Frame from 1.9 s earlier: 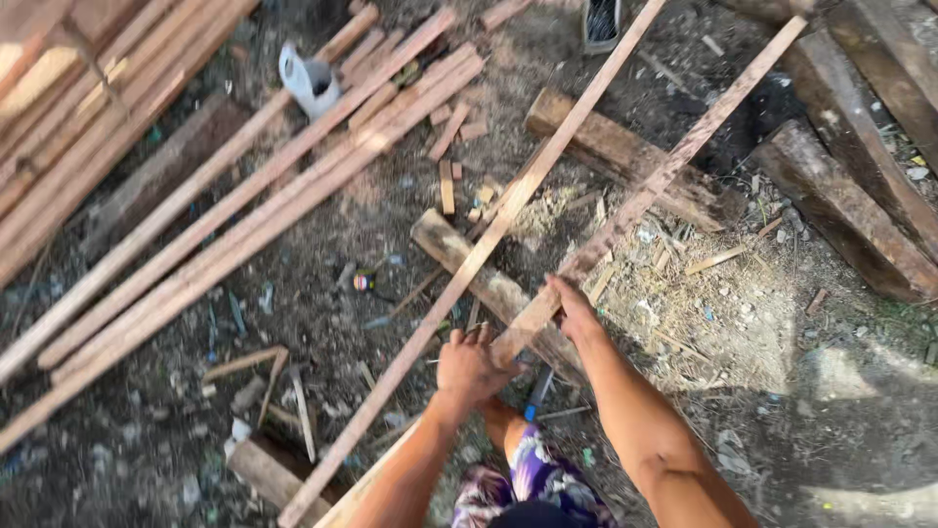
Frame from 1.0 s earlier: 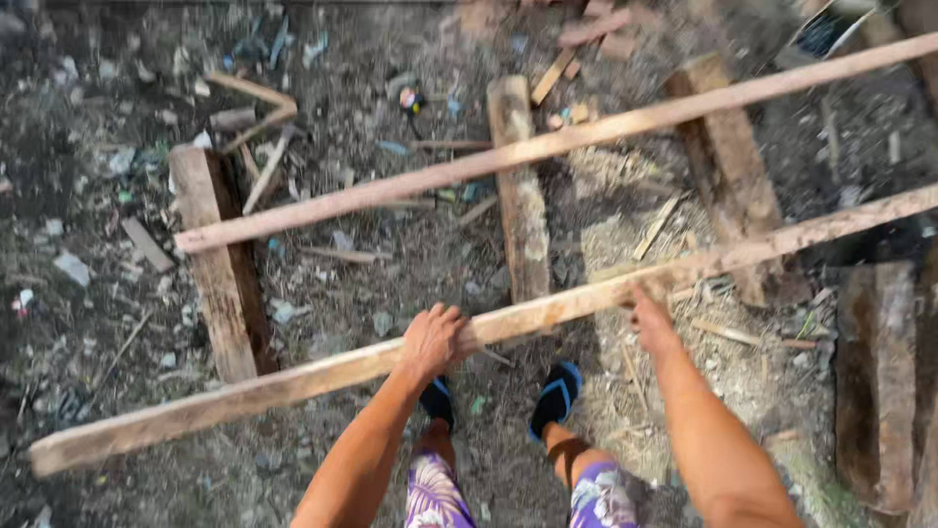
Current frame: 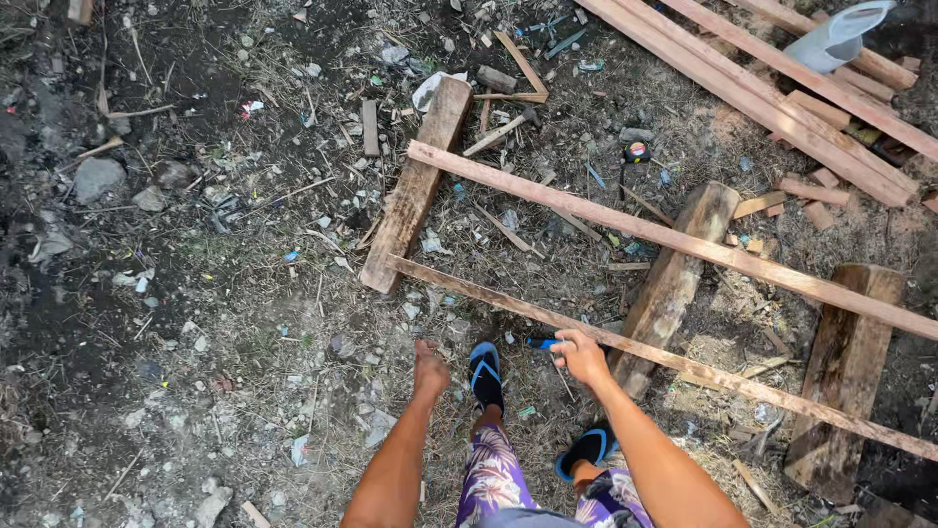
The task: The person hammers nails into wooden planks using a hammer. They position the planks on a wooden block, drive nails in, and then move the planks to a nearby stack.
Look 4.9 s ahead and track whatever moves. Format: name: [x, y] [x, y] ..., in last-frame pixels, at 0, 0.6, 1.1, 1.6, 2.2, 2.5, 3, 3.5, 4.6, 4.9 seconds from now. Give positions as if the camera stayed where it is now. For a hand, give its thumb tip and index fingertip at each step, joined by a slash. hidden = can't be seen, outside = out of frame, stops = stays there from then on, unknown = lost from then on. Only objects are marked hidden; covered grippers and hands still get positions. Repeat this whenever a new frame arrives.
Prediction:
long mottled wooden plank: [711, 375] [704, 349] [688, 381] [688, 381] [688, 381] [688, 381] [688, 381] [688, 381] outside outside
claw hammer with wooden handle: [500, 133] [500, 133] [498, 137] [512, 146] [745, 368] outside outside outside outside outside
left hand: [438, 351]/[432, 331] [450, 274]/[448, 274] [465, 163]/[467, 163] [505, 152]/[497, 161] [702, 377]/[691, 364] [797, 470]/[820, 467] outside outside outside outside
right hand: [562, 347]/[555, 338] [559, 282]/[552, 281] [497, 195]/[493, 196] [521, 181]/[517, 180] [768, 357]/[763, 363] outside outside outside outside outside

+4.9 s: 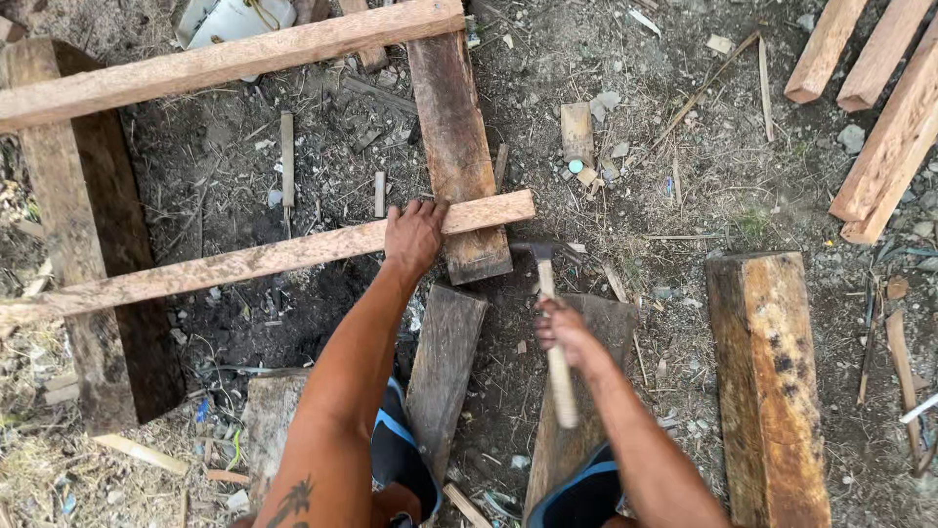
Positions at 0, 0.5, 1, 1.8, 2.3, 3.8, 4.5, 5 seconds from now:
long mottled wooden plank: [205, 271] [179, 294] [174, 287] [181, 283] [190, 301] [187, 287] [182, 302] [182, 302]
claw hammer with wooden handle: [551, 311] [545, 296] [556, 293] [569, 297] [587, 331] [544, 299] [531, 293] [528, 285]
weathered gray timber beam: [440, 389] [440, 389] [434, 396] [429, 431] stops
metal nail: hidden hidden hidden hidden hidden hidden [426, 216] [448, 225]
left hand: [436, 236]/[446, 211] [411, 254]/[416, 222] [465, 314]/[410, 281] [456, 274]/[446, 226] [448, 264]/[445, 224] [452, 265]/[445, 235] [429, 243]/[438, 215] [464, 234]/[468, 226]
right hand: [547, 317]/[538, 311] [534, 276]/[539, 277] [547, 276]/[546, 283] [564, 299]/[553, 298] [571, 318]/[567, 315] [537, 297]/[538, 297] [537, 312]/[544, 312] [532, 308]/[533, 303]

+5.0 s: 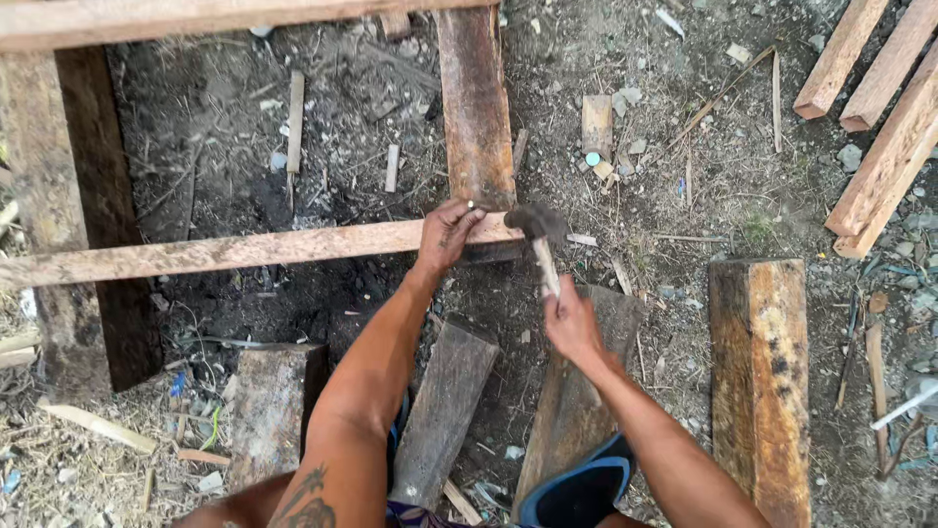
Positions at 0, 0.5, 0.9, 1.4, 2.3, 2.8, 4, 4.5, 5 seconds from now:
long mottled wooden plank: [205, 254] [205, 254] [205, 254] [205, 254] [205, 254] [187, 260] [190, 258] [184, 259] [182, 256]
claw hammer with wooden handle: [548, 273] [573, 261] [577, 263] [547, 272] [542, 253] [560, 241] [680, 251] [762, 252] [822, 255]
metal nail: [471, 207] [463, 209] [480, 232] [485, 223] [490, 223] [495, 230] stops
left hand: [486, 217]/[491, 209] [477, 221]/[474, 204] [474, 239]/[470, 236] [473, 229]/[473, 222] [488, 226]/[485, 217] [488, 244]/[486, 221] [462, 242]/[465, 217] stops
right hand: [552, 297]/[552, 292] [570, 286]/[572, 274] [578, 290]/[579, 278] [553, 298]/[559, 295] [557, 285]/[560, 274] [570, 269]/[571, 260] [604, 274]/[605, 253] [595, 276]/[592, 259] [635, 263]/[639, 240]

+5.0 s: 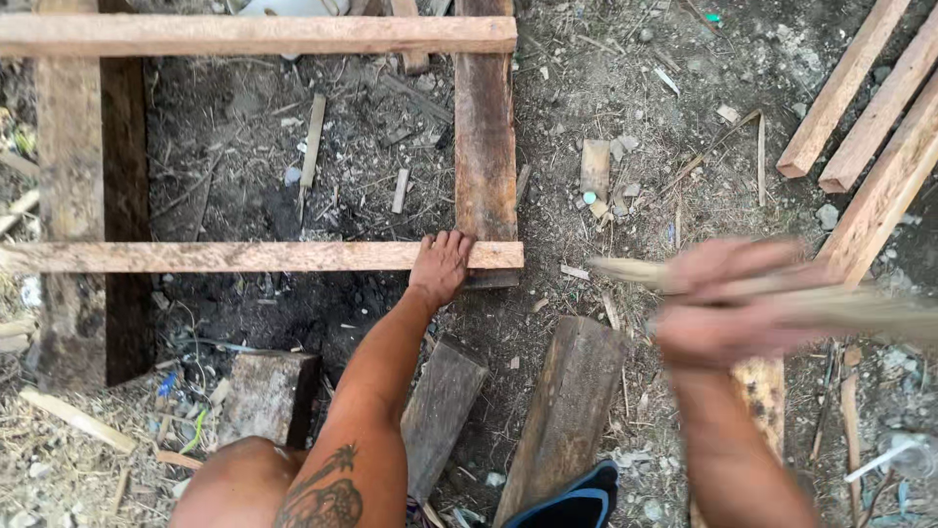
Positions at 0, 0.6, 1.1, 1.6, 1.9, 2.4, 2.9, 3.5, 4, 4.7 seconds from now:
long mottled wooden plank: [205, 257] [203, 264] [203, 265] [200, 261] [194, 262] outside [89, 249] stops
claw hammer with wooden handle: [791, 301] [581, 300] [634, 302] [591, 297] [607, 244] [556, 309] outside hidden outside hidden
left hand: [465, 267]/[469, 241] [455, 251]/[455, 241] [454, 255]/[454, 245] [456, 261]/[457, 246] [456, 260]/[457, 248] [475, 307]/[475, 270] outside unknown
right hand: [624, 296]/[629, 275] [563, 295]/[567, 289] [561, 304]/[560, 300] [626, 290]/[635, 293] [582, 287]/[585, 284] [539, 315]/[539, 309] outside unknown

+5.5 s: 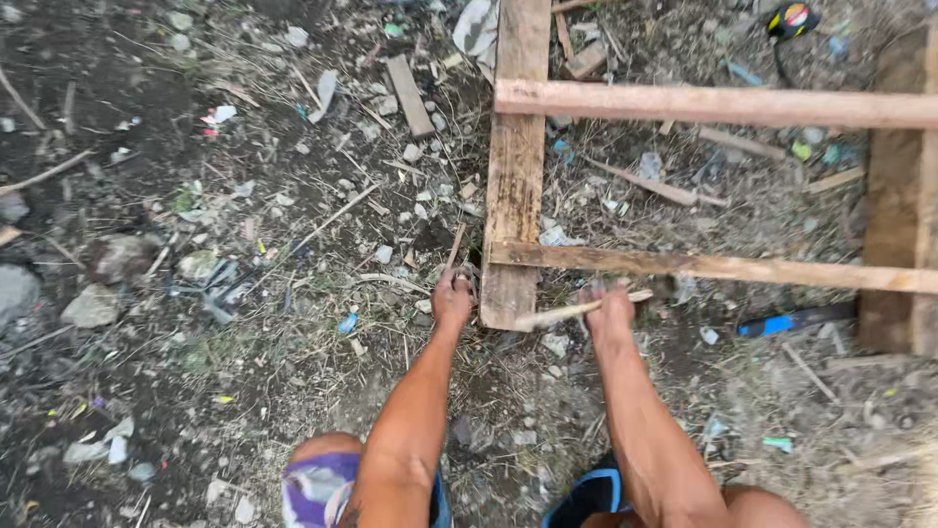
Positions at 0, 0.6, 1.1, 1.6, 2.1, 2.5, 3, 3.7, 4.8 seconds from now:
long mottled wooden plank: [762, 271] [728, 299] [726, 294] [709, 306] [700, 309] [702, 312] [721, 321] stops
claw hammer with wooden handle: [586, 308] [658, 294] [634, 312] [570, 364] [575, 363] [586, 328] [565, 346] [571, 329] [566, 343]
left hand: [460, 276]/[463, 268] [472, 285]/[473, 278] [472, 278]/[477, 268] [487, 281]/[488, 277] [491, 286]/[490, 281] [490, 289]/[489, 283] [498, 301]/[500, 297] [492, 297]/[490, 300] [540, 231]/[544, 226]
right hand: [622, 279]/[614, 273] [690, 307]/[672, 279] [666, 315]/[650, 299] [568, 342]/[555, 344] [595, 344]/[590, 343] [586, 326]/[578, 323] [563, 342]/[563, 334] [567, 344]/[568, 327] [562, 335]/[565, 329]

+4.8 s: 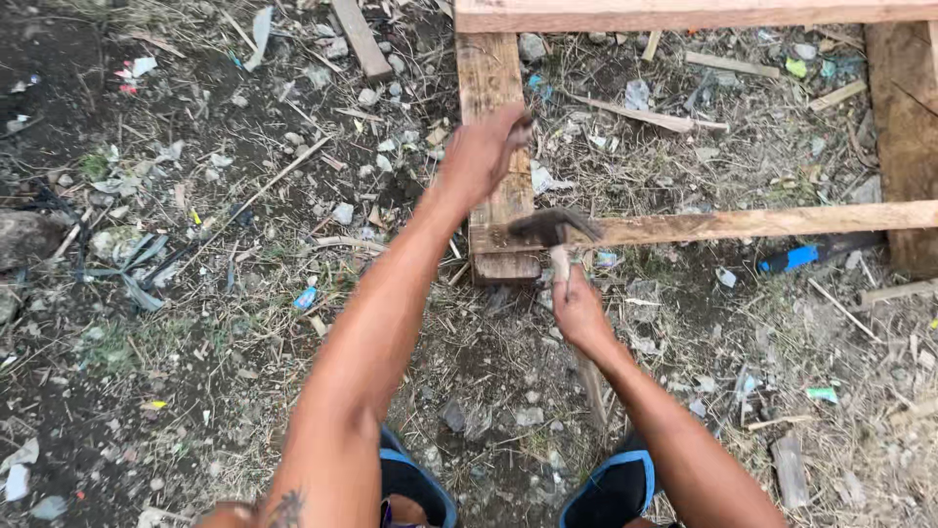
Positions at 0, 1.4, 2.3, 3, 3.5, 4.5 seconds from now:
long mottled wooden plank: [755, 223] [742, 225] [733, 228] [737, 225] [751, 224] [751, 225]
claw hammer with wooden handle: [566, 290] [590, 296] [590, 338] [590, 234] [579, 228] [554, 257]
left hand: [520, 129]/[524, 126] [472, 234]/[471, 220] [476, 243]/[468, 241] [478, 245]/[472, 242] [479, 247]/[474, 245] [479, 250]/[476, 250]
right hand: [560, 279]/[562, 274] [582, 293]/[577, 304] [583, 308]/[575, 319] [593, 254]/[590, 266] [584, 238]/[588, 248] [568, 264]/[573, 261]

